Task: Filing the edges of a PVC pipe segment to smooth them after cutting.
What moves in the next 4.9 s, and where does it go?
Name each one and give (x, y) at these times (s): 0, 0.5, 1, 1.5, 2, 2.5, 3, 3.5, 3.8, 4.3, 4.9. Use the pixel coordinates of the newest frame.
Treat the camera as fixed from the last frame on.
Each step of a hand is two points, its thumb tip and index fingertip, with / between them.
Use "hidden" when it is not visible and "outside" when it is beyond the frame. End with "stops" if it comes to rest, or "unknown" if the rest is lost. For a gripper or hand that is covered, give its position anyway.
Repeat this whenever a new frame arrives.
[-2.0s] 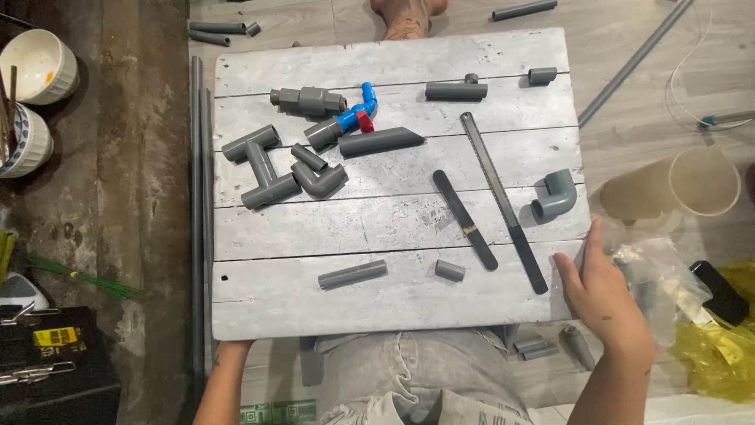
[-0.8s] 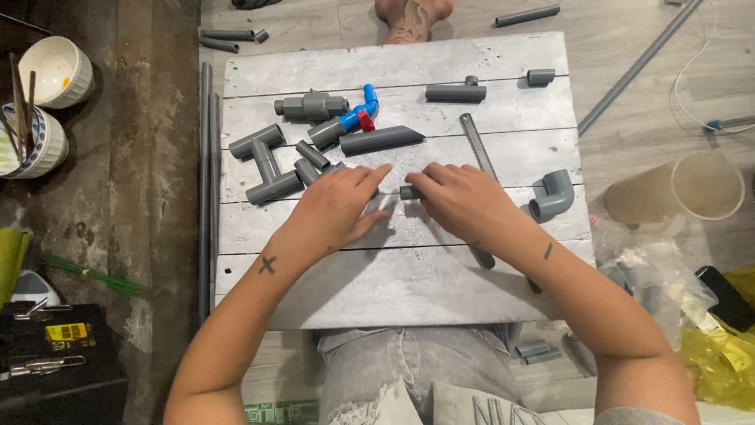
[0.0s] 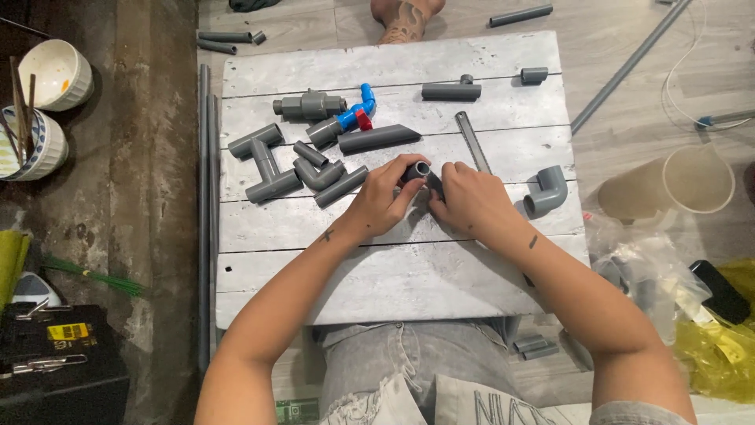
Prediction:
short gray PVC pipe segment: (415, 172) (398, 167) (391, 162) (393, 170) (383, 167) (380, 165) (392, 174) (392, 167) (382, 163) (379, 164) (389, 178)
flat black file: (454, 210) (447, 169) (431, 180) (429, 187) (425, 194) (424, 195) stops
left hand: (423, 176)/(428, 162) (404, 165)/(416, 159) (399, 163)/(410, 155) (406, 171)/(413, 178) (403, 173)/(408, 180) (402, 169)/(406, 183) (413, 181)/(413, 182) (411, 180)/(415, 158) (403, 177)/(407, 170) (396, 170)/(405, 163) (410, 187)/(411, 191)
right hand: (437, 192)/(454, 184) (440, 159)/(431, 152) (428, 178)/(409, 153) (422, 183)/(404, 157) (423, 188)/(401, 162) (431, 189)/(400, 159) (431, 189)/(402, 160) (431, 187)/(411, 159) (424, 189)/(402, 160) stops

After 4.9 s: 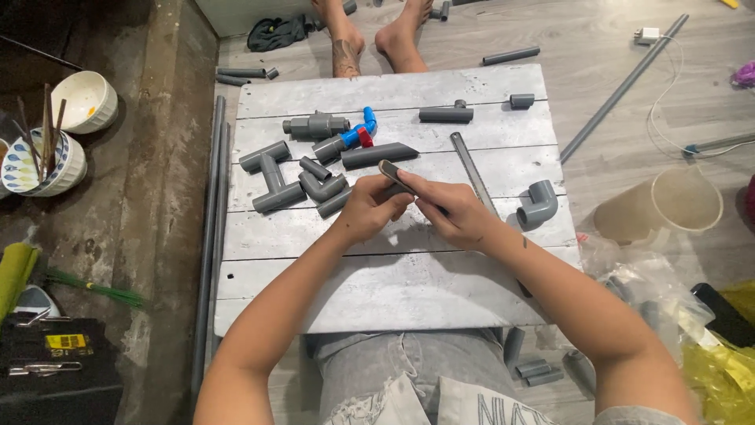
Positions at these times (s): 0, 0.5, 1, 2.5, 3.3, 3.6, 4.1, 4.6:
short gray PVC pipe segment: (392, 191) (399, 182) (388, 179) (382, 173) (382, 170) (383, 173) (381, 168) (393, 184)
flat black file: (416, 191) (431, 179) (419, 189) stops
left hand: (410, 194)/(411, 198) (409, 190)/(418, 177) (403, 185)/(406, 178) (394, 172)/(406, 171) (388, 166)/(400, 165) (397, 171)/(408, 173) (393, 171)/(407, 168) (406, 182)/(413, 186)
right hand: (422, 199)/(402, 172) (436, 190)/(428, 144) (424, 196)/(403, 168) stops

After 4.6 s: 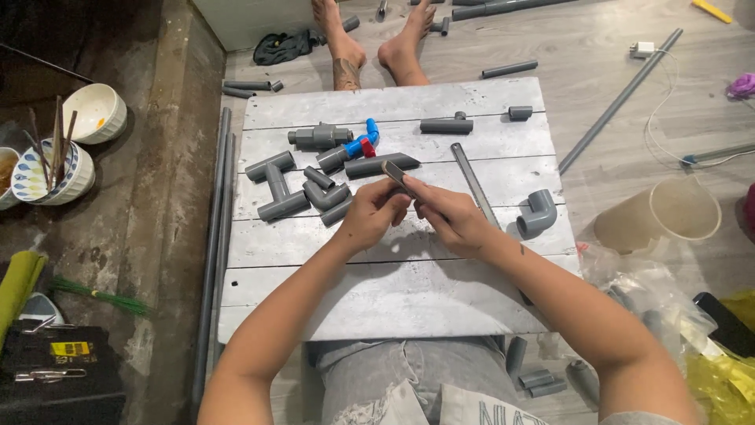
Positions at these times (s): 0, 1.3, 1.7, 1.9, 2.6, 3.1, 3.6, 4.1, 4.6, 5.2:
short gray PVC pipe segment: (394, 192) (388, 175) (386, 179) (386, 180) (374, 172) (385, 171) (379, 173) (400, 185) (381, 173) (392, 187)
flat black file: (416, 195) (452, 171) (448, 173) (453, 171) (452, 167) (428, 173) (416, 180) (417, 177) (417, 182) (415, 189)
left hand: (407, 190)/(414, 195) (392, 173)/(403, 167) (390, 174)/(402, 179) (395, 175)/(405, 181) (363, 161)/(390, 145) (383, 170)/(399, 153) (394, 169)/(401, 164) (410, 182)/(415, 179) (390, 170)/(402, 157) (405, 183)/(415, 183)
right hand: (424, 206)/(403, 175) (461, 163)/(439, 135) (457, 166)/(431, 143) (460, 163)/(431, 152) (449, 176)/(441, 155) (433, 187)/(421, 180) (425, 195)/(404, 173) (430, 191)/(406, 165) (426, 194)/(405, 167) (426, 198)/(403, 174)

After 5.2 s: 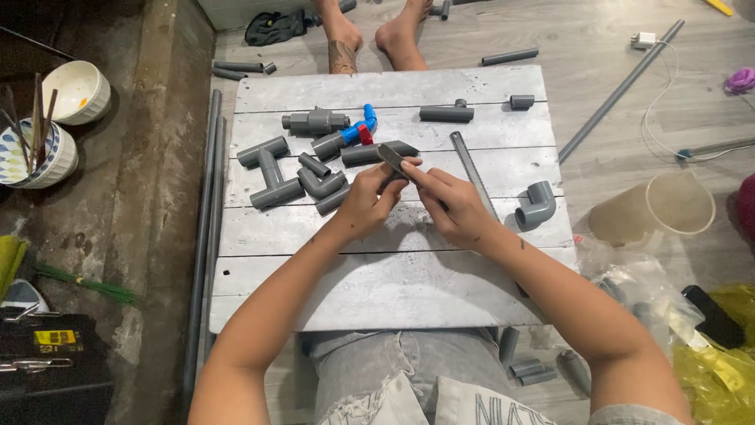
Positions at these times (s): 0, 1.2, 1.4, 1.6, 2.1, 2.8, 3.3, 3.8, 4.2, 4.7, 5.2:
short gray PVC pipe segment: (390, 176) (392, 172) (382, 160) (392, 168) (401, 174) (382, 157) (395, 168) (385, 160) (380, 169) (388, 169) (392, 173)
flat black file: (414, 178) (417, 177) (417, 180) (421, 179) (419, 173) (416, 174) (460, 153) (449, 164) (434, 155) (418, 161) (410, 166)
left hand: (404, 172)/(414, 172) (399, 173)/(412, 160) (388, 162)/(405, 148) (394, 167)/(409, 154) (405, 174)/(413, 164) (397, 166)/(404, 160) (402, 168)/(412, 151) (385, 161)/(400, 150) (384, 163)/(396, 167) (395, 173)/(406, 159) (403, 174)/(410, 170)
right hand: (425, 188)/(402, 162) (429, 190)/(405, 156) (428, 193)/(404, 157) (430, 191)/(405, 155) (433, 188)/(409, 154) (431, 187)/(405, 153) (463, 147)/(445, 131) (439, 168)/(432, 159) (427, 180)/(414, 175) (429, 174)/(411, 146) (422, 184)/(404, 152)

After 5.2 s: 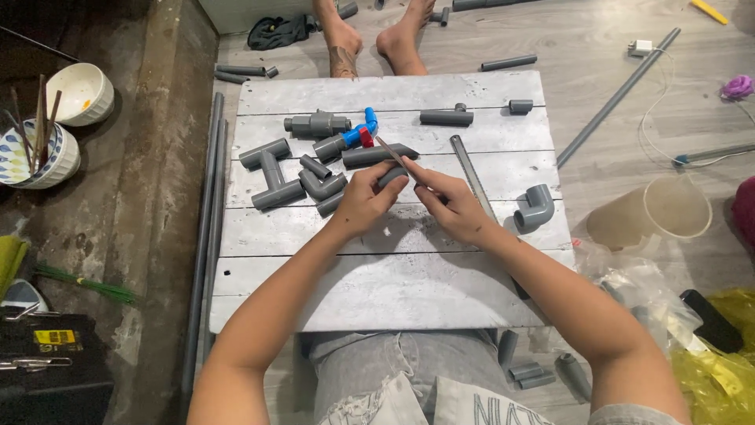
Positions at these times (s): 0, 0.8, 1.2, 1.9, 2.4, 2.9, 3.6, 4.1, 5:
short gray PVC pipe segment: (392, 176) (384, 168) (396, 184) (384, 174) (388, 174) (431, 162) (445, 157) (438, 161) (431, 174)
flat black file: (409, 169) (411, 173) (407, 173) (407, 191) (424, 203) (426, 204) (422, 203) (423, 193) (419, 192)
left hand: (403, 177)/(409, 173) (399, 174)/(409, 172) (404, 182)/(410, 190) (400, 170)/(395, 173) (401, 174)/(396, 144) (411, 205)/(416, 175) (410, 213)/(415, 197) stops
right hand: (421, 186)/(403, 155) (425, 189)/(401, 160) (422, 193)/(398, 162) (414, 192)/(403, 156) (416, 185)/(403, 157) (429, 171)/(419, 149) (457, 146)/(452, 138) (441, 159)/(433, 141) (431, 181)/(421, 162)

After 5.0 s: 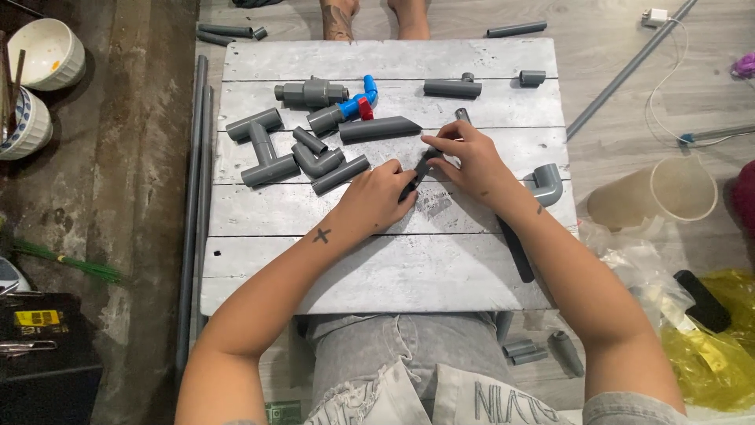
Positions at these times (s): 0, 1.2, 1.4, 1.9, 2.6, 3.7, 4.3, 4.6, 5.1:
short gray PVC pipe segment: (434, 152) (441, 145) (427, 162) (441, 142) (434, 148) (439, 149) (446, 137) (445, 135) (430, 151)

